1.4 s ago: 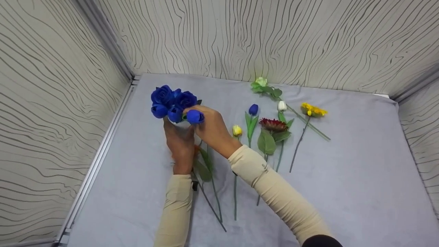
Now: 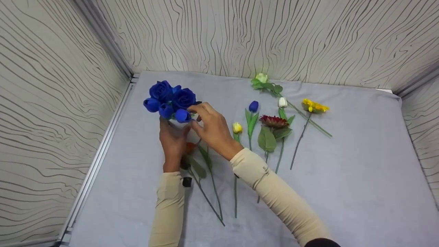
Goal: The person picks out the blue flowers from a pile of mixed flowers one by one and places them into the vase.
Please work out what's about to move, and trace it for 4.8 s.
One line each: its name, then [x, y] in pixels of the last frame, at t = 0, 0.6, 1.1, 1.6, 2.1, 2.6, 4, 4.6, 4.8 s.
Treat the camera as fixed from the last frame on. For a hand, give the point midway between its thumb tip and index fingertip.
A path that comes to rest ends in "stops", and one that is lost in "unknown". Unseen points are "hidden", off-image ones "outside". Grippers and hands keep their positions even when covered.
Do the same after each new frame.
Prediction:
blue tulip: [250, 129] [250, 129] [250, 129] [250, 129] [250, 129] [255, 119] [266, 106] [270, 97] [272, 98]
left hand: [183, 122] [181, 125] [196, 138] [231, 147] [255, 160] [259, 160] [250, 148] [239, 140] [237, 138]
right hand: [196, 121] [223, 119] [246, 119] [261, 120] [259, 128] [256, 134] [265, 114] [270, 103] [270, 103]

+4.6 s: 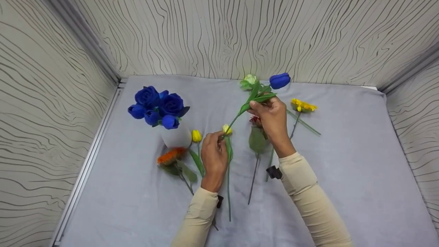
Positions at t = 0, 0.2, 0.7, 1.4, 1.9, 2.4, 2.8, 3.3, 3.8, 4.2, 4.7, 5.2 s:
blue tulip: [248, 104] [250, 107] [253, 110] [244, 104] [240, 104] [228, 111] [207, 115] [198, 111] [191, 111] [182, 113] [179, 111] hidden
left hand: [230, 143] [227, 141] [214, 139] [180, 137] [171, 130] [173, 124] stops
right hand: [258, 105] [257, 105] [259, 102] [252, 101] [250, 103] [227, 111] [205, 115] [204, 112] [200, 112] [191, 118] [186, 119] unknown

